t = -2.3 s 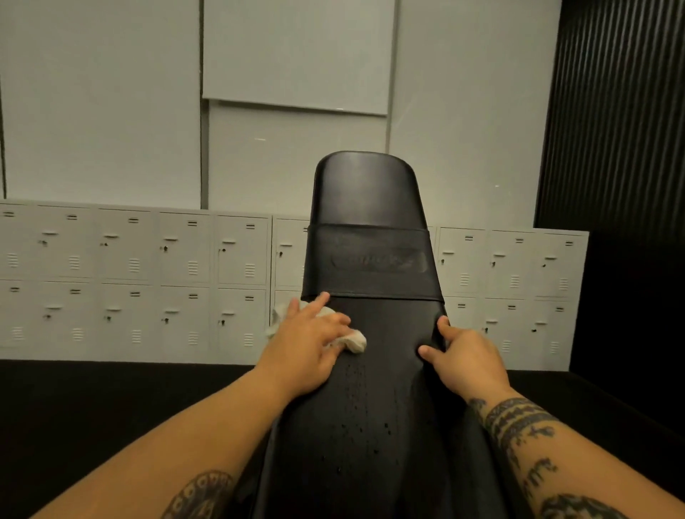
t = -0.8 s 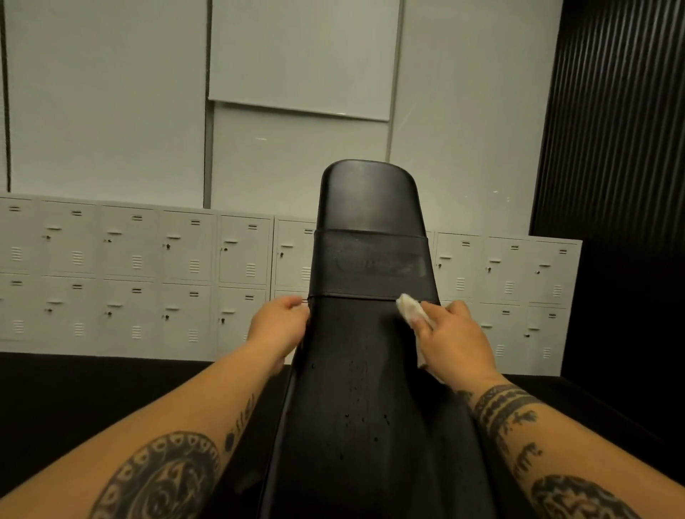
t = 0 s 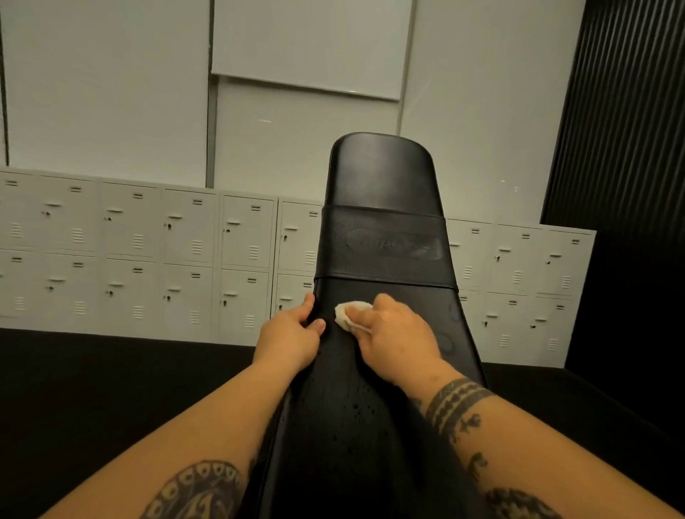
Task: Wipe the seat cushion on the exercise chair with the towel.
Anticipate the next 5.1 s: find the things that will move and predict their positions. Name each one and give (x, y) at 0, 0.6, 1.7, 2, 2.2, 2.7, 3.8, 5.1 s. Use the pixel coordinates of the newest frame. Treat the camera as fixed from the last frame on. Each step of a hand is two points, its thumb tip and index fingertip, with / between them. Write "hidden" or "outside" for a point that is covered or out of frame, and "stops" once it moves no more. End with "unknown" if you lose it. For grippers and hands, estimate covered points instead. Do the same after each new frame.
small white towel: (351, 316) (408, 317) (372, 290) (453, 315) (411, 336) (443, 362) (471, 352) (514, 479)
left hand: (320, 316)/(308, 287) (319, 318)/(307, 288) (319, 318)/(309, 288) (319, 319)/(308, 290) (319, 319)/(308, 290) (405, 336)/(408, 311) (448, 357)/(434, 306) (458, 363)/(465, 325)
right hand: (350, 324)/(345, 306) (412, 324)/(405, 303) (378, 300)/(374, 289) (455, 315)/(456, 304) (416, 345)/(411, 324) (446, 373)/(441, 347) (476, 344)/(473, 331) (507, 424)/(493, 436)

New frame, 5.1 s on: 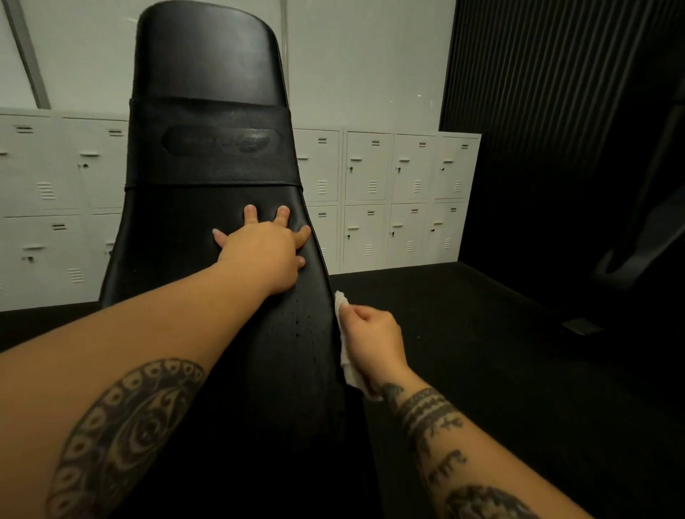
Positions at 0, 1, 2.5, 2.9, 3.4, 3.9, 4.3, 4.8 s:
small white towel: (347, 345) (345, 343) (359, 404) (349, 381) (287, 248) (249, 235) (240, 215) (187, 237)
left hand: (300, 257)/(309, 220) (304, 265)/(310, 222) (302, 266)/(306, 222) (285, 244)/(303, 214) (182, 238)/(183, 193) (185, 237)/(184, 190) (131, 238)/(119, 201) (136, 247)/(115, 213)
right hand: (341, 301)/(333, 315) (345, 303)/(334, 311) (356, 357)/(347, 368) (347, 357)/(351, 338) (279, 253)/(283, 245) (250, 242)/(250, 237) (236, 217)/(235, 206) (189, 239)/(183, 232)

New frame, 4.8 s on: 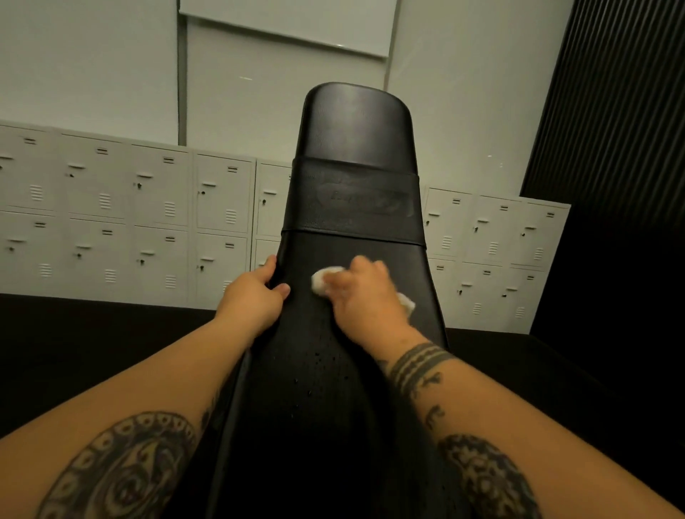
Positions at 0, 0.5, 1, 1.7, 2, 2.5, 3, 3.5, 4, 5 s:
small white towel: (329, 281) (300, 291) (294, 287) (230, 303) (267, 294) (260, 308) (253, 333) outside (197, 322) (260, 306)
left hand: (285, 282)/(271, 250) (266, 287)/(272, 255) (265, 289)/(270, 258) (214, 262)/(213, 251) (267, 275)/(269, 254) (259, 284)/(261, 293) (256, 296)/(258, 313) (209, 434)/(208, 472) (189, 318)/(209, 319) (230, 396)/(246, 387)
right hand: (332, 284)/(324, 276) (306, 294)/(292, 289) (300, 295)/(290, 284) (329, 245)/(321, 257) (417, 296)/(432, 291) (417, 294)/(434, 298) (419, 297)/(435, 299) (418, 295)/(437, 303) (165, 352)/(184, 315) (254, 325)/(250, 309)

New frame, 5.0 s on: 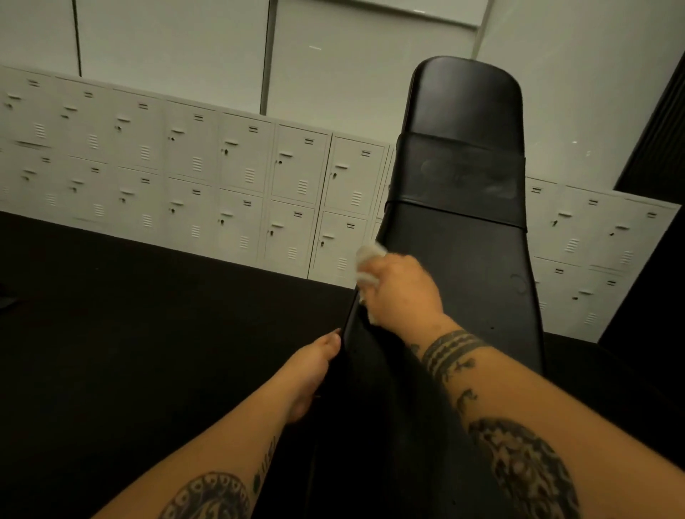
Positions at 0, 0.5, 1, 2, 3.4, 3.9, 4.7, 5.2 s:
small white towel: (369, 265) (372, 285) (379, 328) (331, 351) (327, 392) (294, 517) outside outside
left hand: (336, 337)/(345, 333) (334, 339)/(336, 325) (336, 340)/(336, 325) (312, 335)/(327, 334) (335, 377)/(332, 365) (302, 472)/(308, 456) (303, 479)/(296, 478) (294, 514)/(292, 518)
right hand: (364, 281)/(359, 267) (371, 301)/(367, 288) (375, 339)/(367, 321) (328, 378)/(324, 351) (439, 312)/(451, 287) (437, 312)/(452, 287) (429, 329)/(445, 296) (389, 365)/(404, 325)

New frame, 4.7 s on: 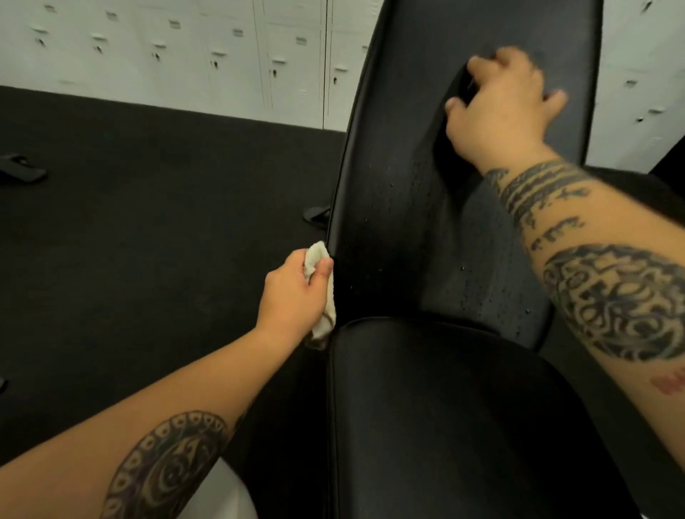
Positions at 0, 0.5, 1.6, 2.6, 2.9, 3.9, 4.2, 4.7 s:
small white towel: (321, 289) (317, 301) (310, 228) (338, 290) (371, 272) (352, 199) (362, 173) (371, 156)
left hand: (324, 257)/(319, 260) (319, 283)/(319, 287) (302, 191)/(307, 193) (338, 196)/(341, 184) (338, 197)/(339, 185) (341, 101)/(354, 112) (322, 71)/(350, 105) (340, 41)/(359, 69)
right hand: (452, 101)/(476, 58) (404, 150)/(422, 103) (349, 179)/(355, 148) (339, 296)/(329, 282) (378, 284)/(368, 271) (354, 210)/(357, 191) (374, 185)/(366, 164) (385, 164)/(371, 147)

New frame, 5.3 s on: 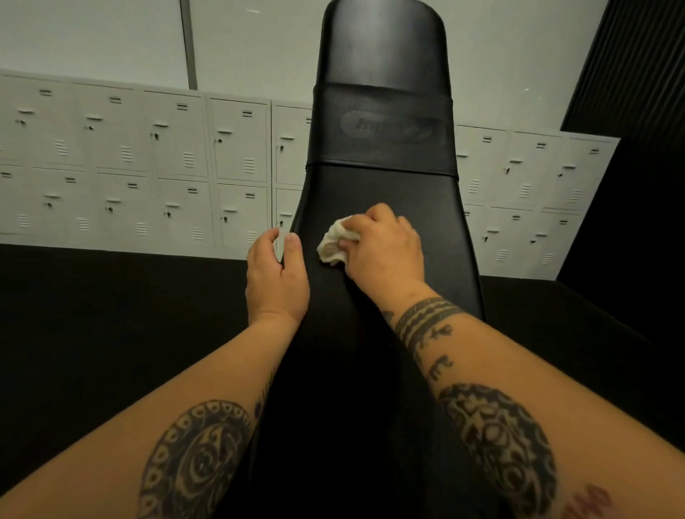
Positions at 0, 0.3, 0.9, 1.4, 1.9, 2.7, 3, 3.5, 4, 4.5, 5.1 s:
small white towel: (336, 242) (354, 263) (402, 227) (393, 228) (392, 237) (414, 269) (410, 289) (402, 289) (363, 299) (382, 311) (363, 338)
left hand: (285, 231)/(280, 228) (295, 234)/(278, 232) (313, 232)/(293, 247) (316, 232)/(292, 246) (327, 234)/(292, 248) (322, 236)/(295, 255) (315, 231)/(284, 243) (325, 253)/(293, 264) (323, 254)/(293, 264) (321, 257)/(283, 284) (318, 256)/(279, 281)
right hand: (345, 241)/(347, 227) (360, 265)/(358, 250) (413, 221)/(417, 212) (402, 221)/(406, 211) (398, 240)/(397, 228) (421, 267)/(423, 256) (418, 287)/(414, 269) (411, 280)/(414, 269) (368, 299)/(371, 286) (384, 310)/(385, 295) (368, 339)/(367, 326)

